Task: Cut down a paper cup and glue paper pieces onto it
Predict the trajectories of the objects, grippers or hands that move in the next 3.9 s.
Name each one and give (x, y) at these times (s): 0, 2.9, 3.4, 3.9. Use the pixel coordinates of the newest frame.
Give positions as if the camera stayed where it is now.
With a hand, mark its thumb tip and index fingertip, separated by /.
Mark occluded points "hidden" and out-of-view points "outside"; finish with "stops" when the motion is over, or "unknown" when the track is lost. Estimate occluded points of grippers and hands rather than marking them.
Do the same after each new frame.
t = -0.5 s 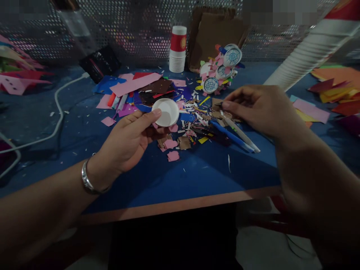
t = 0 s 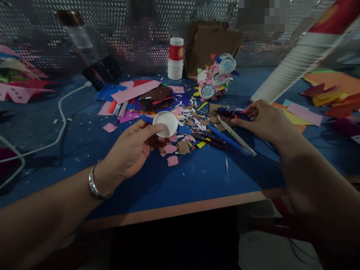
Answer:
cut-down white paper cup with paper tabs: (165, 124) (175, 141) stops
dark blue hot glue gun: (236, 114) hidden (223, 109) (226, 106)
left hand: (167, 123)/(161, 127) (175, 143)/(178, 137) (173, 143)/(177, 137) (169, 144)/(178, 137)

